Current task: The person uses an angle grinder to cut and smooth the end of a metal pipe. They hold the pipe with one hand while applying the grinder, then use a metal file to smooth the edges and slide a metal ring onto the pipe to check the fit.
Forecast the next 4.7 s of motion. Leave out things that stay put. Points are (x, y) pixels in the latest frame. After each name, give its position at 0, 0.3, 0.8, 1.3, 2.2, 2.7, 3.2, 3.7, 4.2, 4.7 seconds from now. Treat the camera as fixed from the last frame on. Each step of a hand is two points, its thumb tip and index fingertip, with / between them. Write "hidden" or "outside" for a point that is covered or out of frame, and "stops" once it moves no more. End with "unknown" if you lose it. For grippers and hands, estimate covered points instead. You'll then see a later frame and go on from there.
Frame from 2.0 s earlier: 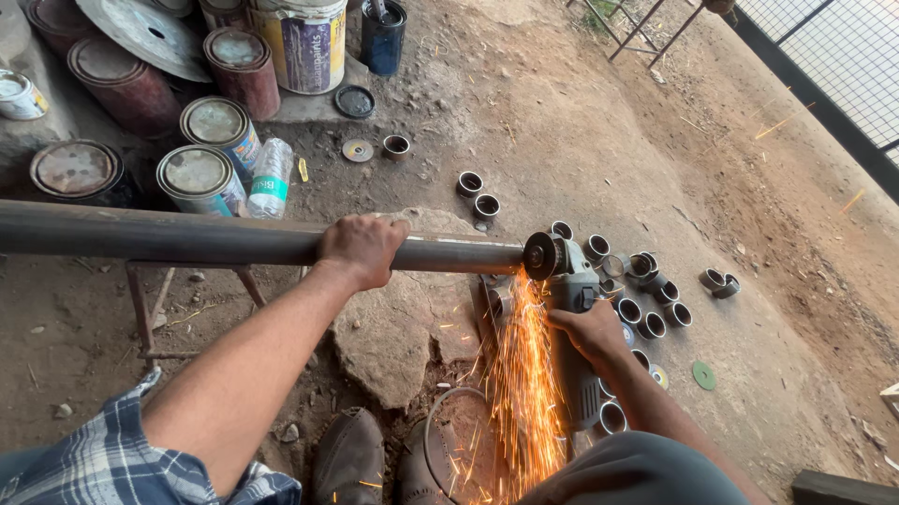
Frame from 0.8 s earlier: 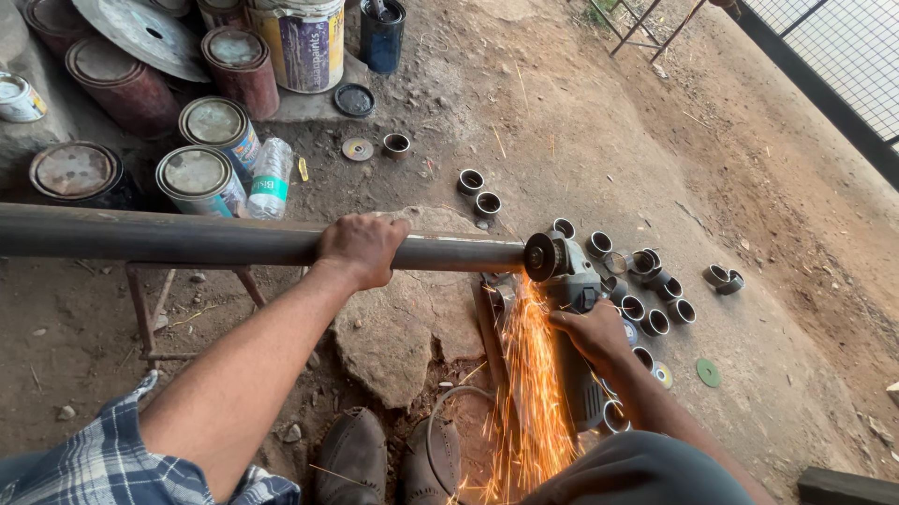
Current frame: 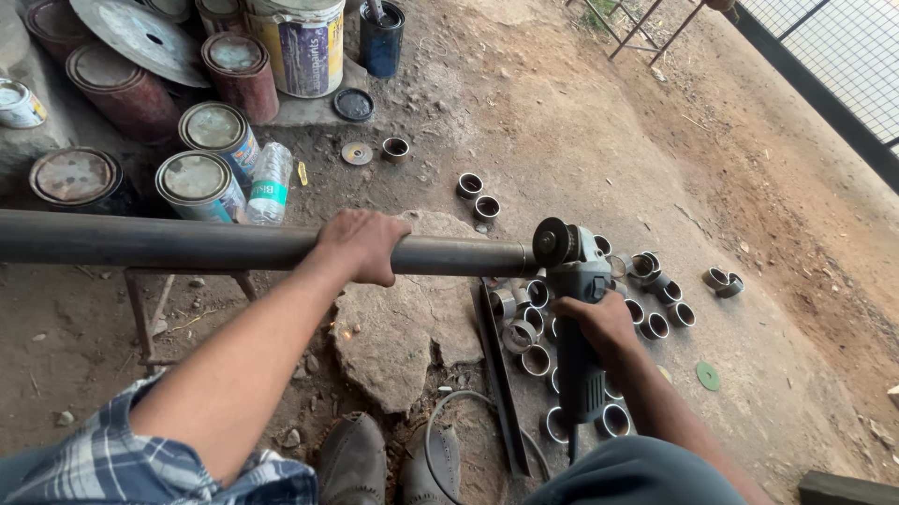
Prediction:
left hand: (378, 274)/(392, 249) (382, 254)/(393, 237) (383, 254)/(393, 239) (379, 253)/(390, 242) (382, 257)/(392, 243) (379, 255)/(389, 242) (380, 254)/(389, 241) (379, 257)/(390, 239) (384, 275)/(392, 252) (392, 248)/(401, 241)
right hand: (555, 310)/(565, 312) (555, 305)/(564, 310) (553, 308)/(567, 310) (556, 312)/(566, 322) (554, 315)/(561, 323) (553, 321)/(565, 325) (554, 322)/(571, 322) (551, 327)/(567, 325) (556, 310)/(563, 317) (554, 306)/(562, 309)

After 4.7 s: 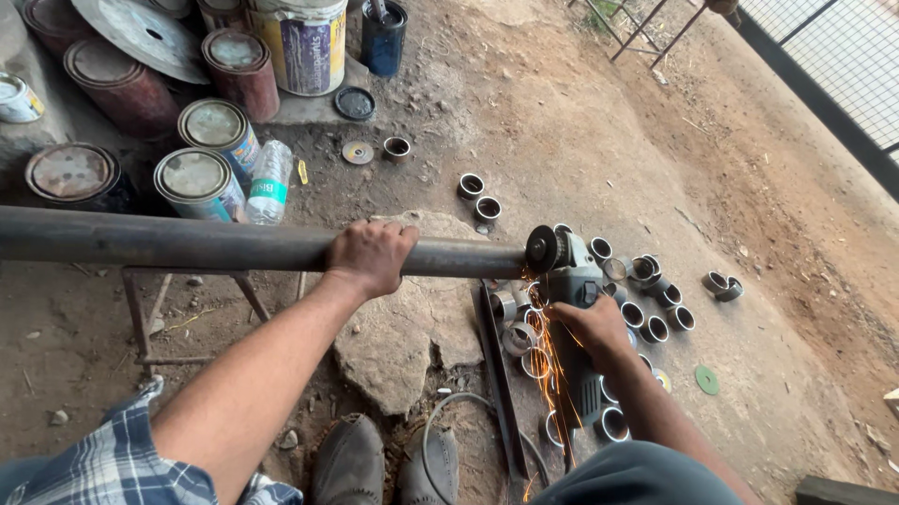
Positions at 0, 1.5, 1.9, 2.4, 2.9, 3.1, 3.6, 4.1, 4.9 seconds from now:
angle grinder: (573, 321) (571, 331) (568, 336) (572, 320) (575, 322) (573, 323) (573, 325) (571, 327) (568, 348)
right hand: (552, 310)/(559, 313) (550, 326)/(559, 329) (548, 330)/(560, 334) (555, 308)/(560, 315) (552, 310)/(559, 316) (552, 314)/(563, 316) (550, 318)/(560, 319) (552, 319)/(560, 320) (551, 339)/(556, 349)

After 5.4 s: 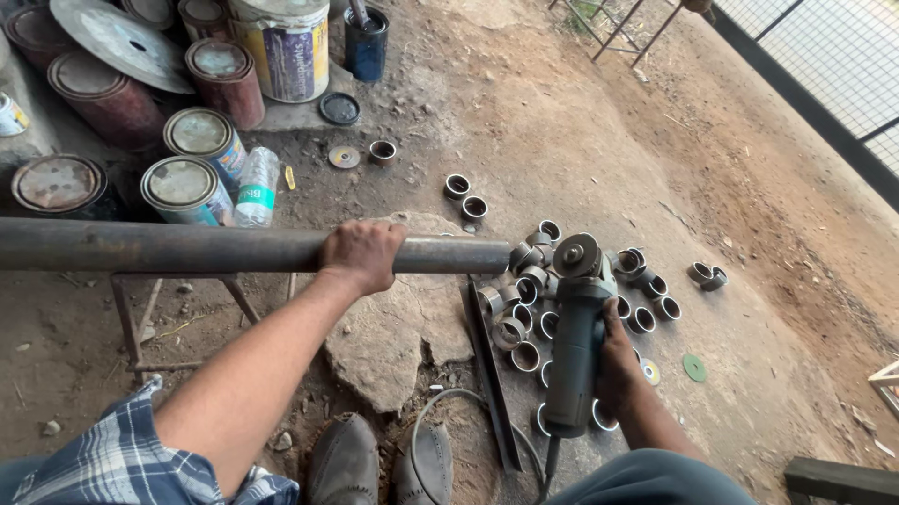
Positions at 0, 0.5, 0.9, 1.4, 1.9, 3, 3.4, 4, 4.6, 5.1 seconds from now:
long steel pipe: (256, 250) (240, 239) (209, 258) (173, 251) (173, 251) (173, 251) (173, 251) (151, 240) (262, 231) (262, 231)
angle grinder: (576, 334) (684, 302) (666, 272) (503, 352) (441, 355) (397, 327) (396, 327) (408, 342) stops
left hand: (379, 255)/(388, 244) (382, 286)/(403, 222) (490, 296)/(472, 285) (490, 424)/(478, 398) (424, 417)/(404, 386) (405, 395)/(375, 361) (412, 391)/(374, 374) (410, 310)/(388, 287) (375, 454)/(401, 376) (353, 410)/(373, 338)
right hand: (616, 301)/(567, 318) (692, 289)/(669, 286) (680, 236)/(647, 248) (508, 320)/(490, 329) (455, 357)/(454, 366) (441, 373)/(455, 370) (434, 385)/(453, 376) (499, 252)/(501, 231) (485, 469)/(441, 397) (500, 419)/(454, 390)

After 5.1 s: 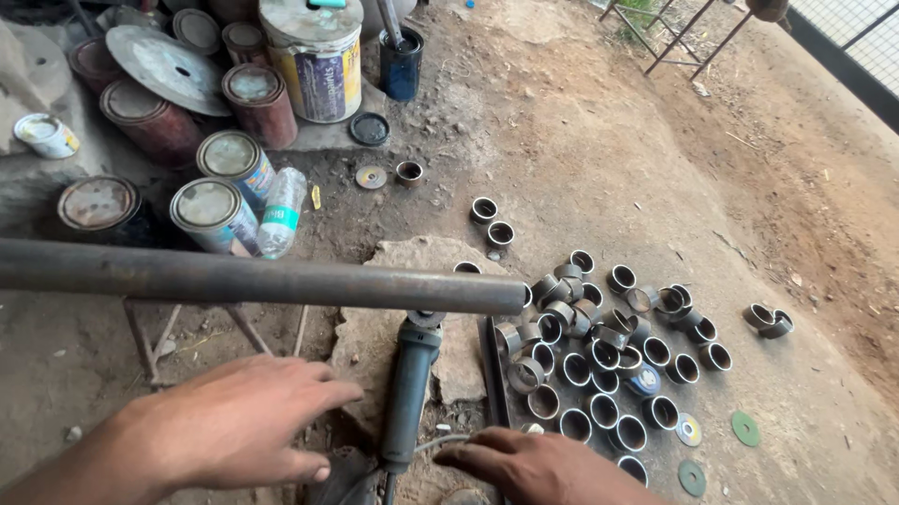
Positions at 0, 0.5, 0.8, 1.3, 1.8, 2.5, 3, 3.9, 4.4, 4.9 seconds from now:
right hand: (485, 488)/(441, 448) (488, 488)/(448, 444) (486, 487)/(447, 448) (497, 485)/(448, 440) (496, 487)/(453, 439) (499, 487)/(451, 437) (498, 493)/(451, 435) (501, 494)/(451, 440) (509, 483)/(477, 447) unknown

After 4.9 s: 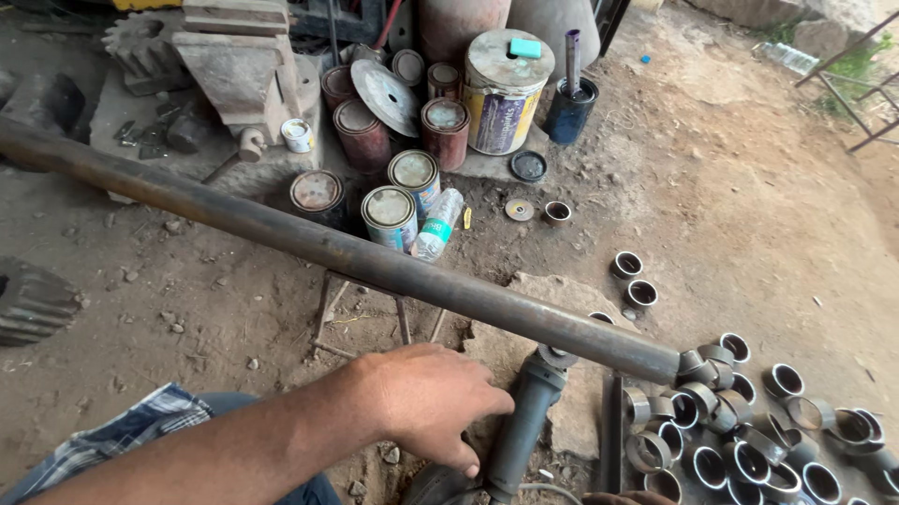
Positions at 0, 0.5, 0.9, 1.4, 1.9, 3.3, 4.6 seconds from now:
left hand: (466, 479)/(499, 416) (463, 474)/(497, 412) (460, 458)/(502, 400) (465, 454)/(501, 393) (466, 453)/(502, 389) (468, 450)/(503, 384) (462, 445)/(492, 385)

